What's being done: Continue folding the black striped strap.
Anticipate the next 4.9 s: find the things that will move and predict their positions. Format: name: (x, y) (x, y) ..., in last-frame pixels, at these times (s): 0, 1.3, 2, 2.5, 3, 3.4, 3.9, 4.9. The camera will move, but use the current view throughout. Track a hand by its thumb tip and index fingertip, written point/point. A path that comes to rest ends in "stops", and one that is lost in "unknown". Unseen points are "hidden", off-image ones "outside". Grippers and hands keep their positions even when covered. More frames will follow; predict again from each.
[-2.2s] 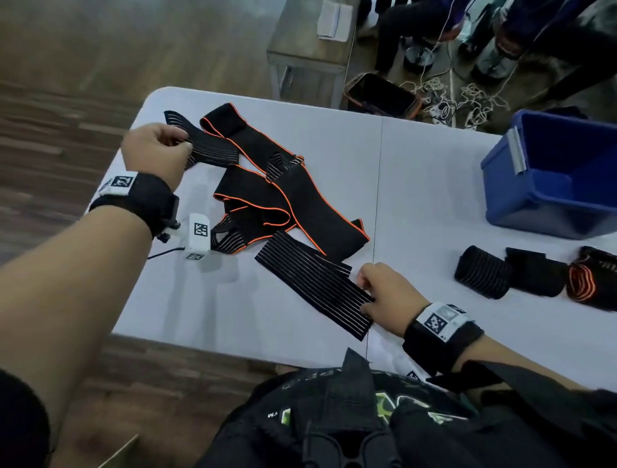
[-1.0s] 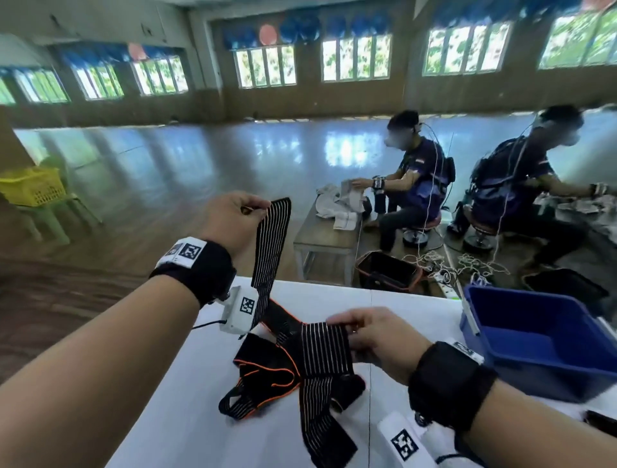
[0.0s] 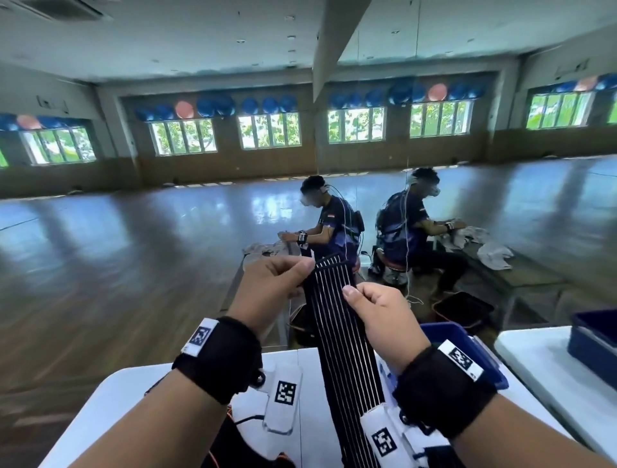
black strap with white stripes: (349, 362) (329, 379) (336, 383) (340, 380) (338, 422) outside outside outside
black strap with white stripes: (321, 338) (301, 391) hidden hidden hidden hidden hidden hidden
left hand: (309, 262)/(316, 267) (302, 279)/(310, 274) (317, 325)/(320, 299) (321, 337)/(327, 299) (309, 341)/(316, 305) (312, 389)/(320, 367) (310, 396)/(311, 382) outside
right hand: (345, 283)/(350, 312) (345, 305)/(337, 296) (352, 326)/(340, 304) (349, 361)/(346, 355) outside outside outside outside

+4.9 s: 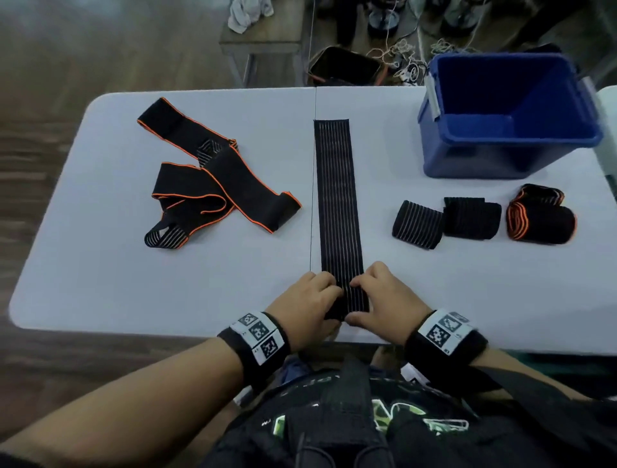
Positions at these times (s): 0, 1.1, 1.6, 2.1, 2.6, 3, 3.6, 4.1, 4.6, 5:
black strap with white stripes: (338, 217) (339, 219) (340, 212) (339, 214) (339, 213) (339, 203) (342, 210) (348, 215) stops
left hand: (336, 326)/(338, 297) (341, 305)/(327, 291) (333, 292)/(325, 298) (330, 278)/(328, 281) (339, 306)/(332, 275) (330, 276)/(332, 265) (322, 257)/(316, 255) (325, 256)/(322, 255) (338, 271)/(327, 243) (332, 280)/(330, 251)
right hand: (345, 315)/(349, 283) (356, 290)/(356, 280) (350, 306)/(351, 281) (352, 277)/(358, 272) (348, 298)/(348, 270) (350, 273)/(350, 267) (356, 257)/(371, 278) (354, 267)/(368, 271) (354, 264)/(359, 255) (348, 284)/(358, 264)

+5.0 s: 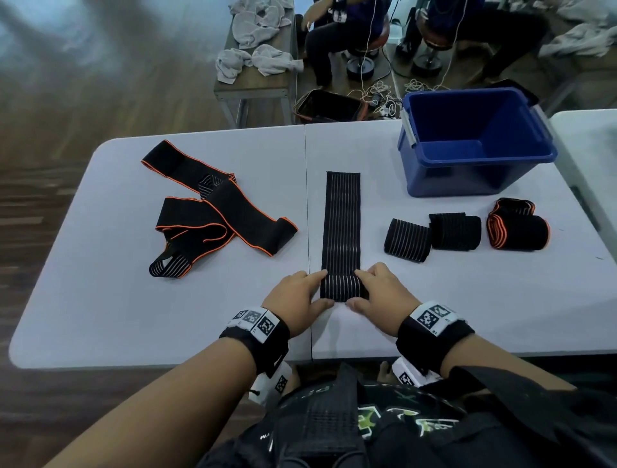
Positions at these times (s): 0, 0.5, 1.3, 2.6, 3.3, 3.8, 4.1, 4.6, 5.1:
black strap with white stripes: (342, 237) (334, 240) (332, 241) (331, 251) (329, 252) (328, 253) (314, 252) (309, 251) (333, 269)
left hand: (331, 297)/(327, 270) (329, 273)/(317, 296) (332, 275)/(329, 260) (325, 268)/(312, 261) (317, 272)/(319, 270) (320, 264)/(302, 284) (312, 278)/(296, 287) (293, 256)/(283, 258) (315, 268)/(314, 257)
right hand: (347, 300)/(354, 280) (359, 269)/(370, 291) (347, 274)/(354, 258) (354, 272)/(353, 251) (347, 271)/(343, 269) (344, 253)/(351, 268) (340, 257)/(340, 257) (321, 256)/(331, 255) (339, 263)/(351, 252)

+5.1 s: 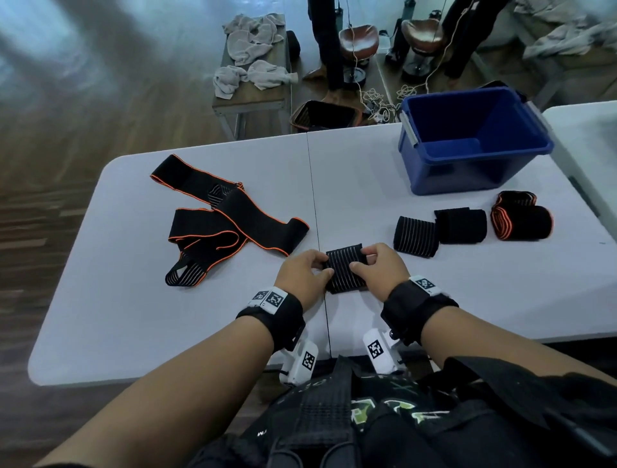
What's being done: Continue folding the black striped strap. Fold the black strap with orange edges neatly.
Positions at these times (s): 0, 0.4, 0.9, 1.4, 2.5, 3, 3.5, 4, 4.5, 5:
black strap with white stripes: (345, 268) (452, 287) (555, 274) (562, 271) hidden hidden hidden hidden hidden hidden
black strap with orange edges: (256, 221) (256, 221) (256, 221) (256, 221) (285, 255) (290, 268) (294, 269) (264, 237) (229, 113) (313, 118)
black strap with orange edges: (203, 248) (203, 248) (203, 248) (203, 248) (203, 248) (207, 243) (187, 243) (169, 221) (212, 162) (265, 125)
left hand: (329, 268)/(327, 258) (385, 247)/(386, 230) (417, 233)/(413, 215) (386, 223)/(379, 214) (296, 292)/(295, 281) (183, 280)/(159, 268) (154, 232)/(146, 225) (136, 176)/(150, 150) (141, 54)/outside outside
right hand: (351, 263)/(361, 251) (458, 285)/(467, 276) (560, 277)/(560, 268) (564, 256)/(565, 248) (304, 246)/(309, 243) (280, 231)/(285, 222) (264, 220)/(271, 217) (241, 168)/(243, 166) (205, 27)/outside outside

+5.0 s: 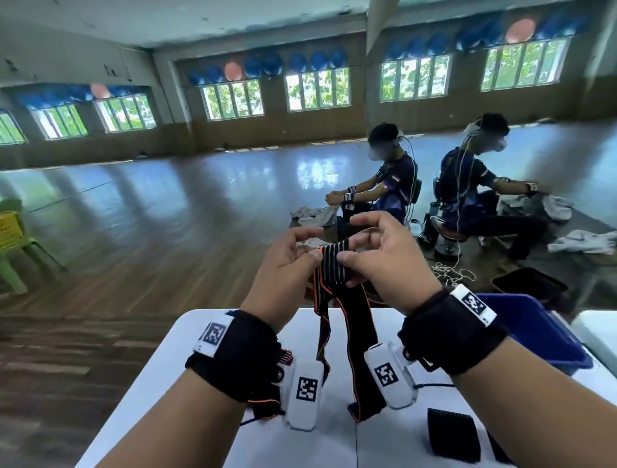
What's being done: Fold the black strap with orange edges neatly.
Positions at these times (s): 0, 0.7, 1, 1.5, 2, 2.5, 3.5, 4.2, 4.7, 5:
black strap with orange edges: (359, 328) (407, 345) (395, 334) (388, 355) (390, 379) (370, 378) (351, 449) (348, 430) (361, 433) (363, 437)
black strap with orange edges: (323, 328) (381, 355) (407, 367) (404, 389) (401, 410) (399, 429) outside (380, 458) hidden hidden
left hand: (315, 255)/(323, 234) (373, 249)/(381, 235) (383, 254)/(392, 239) (375, 297)/(362, 291) (383, 341)/(383, 308) (364, 349)/(369, 322) (338, 393)/(336, 377) outside outside outside/(339, 453)
right hand: (339, 255)/(349, 224) (384, 297)/(410, 277) (402, 301)/(410, 302) (411, 301)/(411, 295) (401, 315)/(397, 302) (387, 364)/(382, 353) outside outside outside (411, 463)/(403, 460)

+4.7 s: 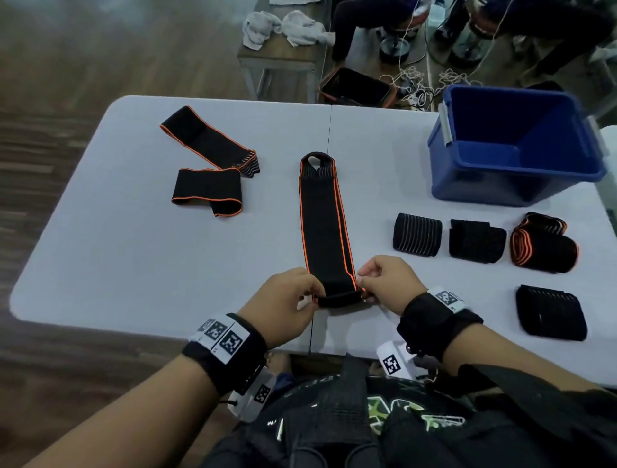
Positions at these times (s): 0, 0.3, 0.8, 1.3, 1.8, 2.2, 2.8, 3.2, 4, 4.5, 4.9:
black strap with orange edges: (325, 232) (327, 235) (333, 228) (333, 228) (334, 229) (335, 230) (334, 230) (333, 228) (342, 226) stops
left hand: (311, 304)/(321, 299) (290, 260)/(300, 247) (311, 216)/(314, 204) (310, 308)/(318, 290) (318, 284)/(309, 295) (319, 288)/(318, 277) (328, 300)/(317, 290) (320, 300)/(321, 282) (313, 255)/(310, 265) (316, 254)/(312, 269) (319, 250)/(320, 246)
right hand: (362, 282)/(362, 280) (370, 256)/(363, 253) (363, 227)/(354, 216) (365, 308)/(354, 286) (349, 284)/(363, 305) (344, 280)/(364, 297) (341, 287)/(343, 287) (345, 298)/(339, 269) (348, 266)/(356, 276) (345, 266)/(358, 271) (350, 267)/(356, 251)

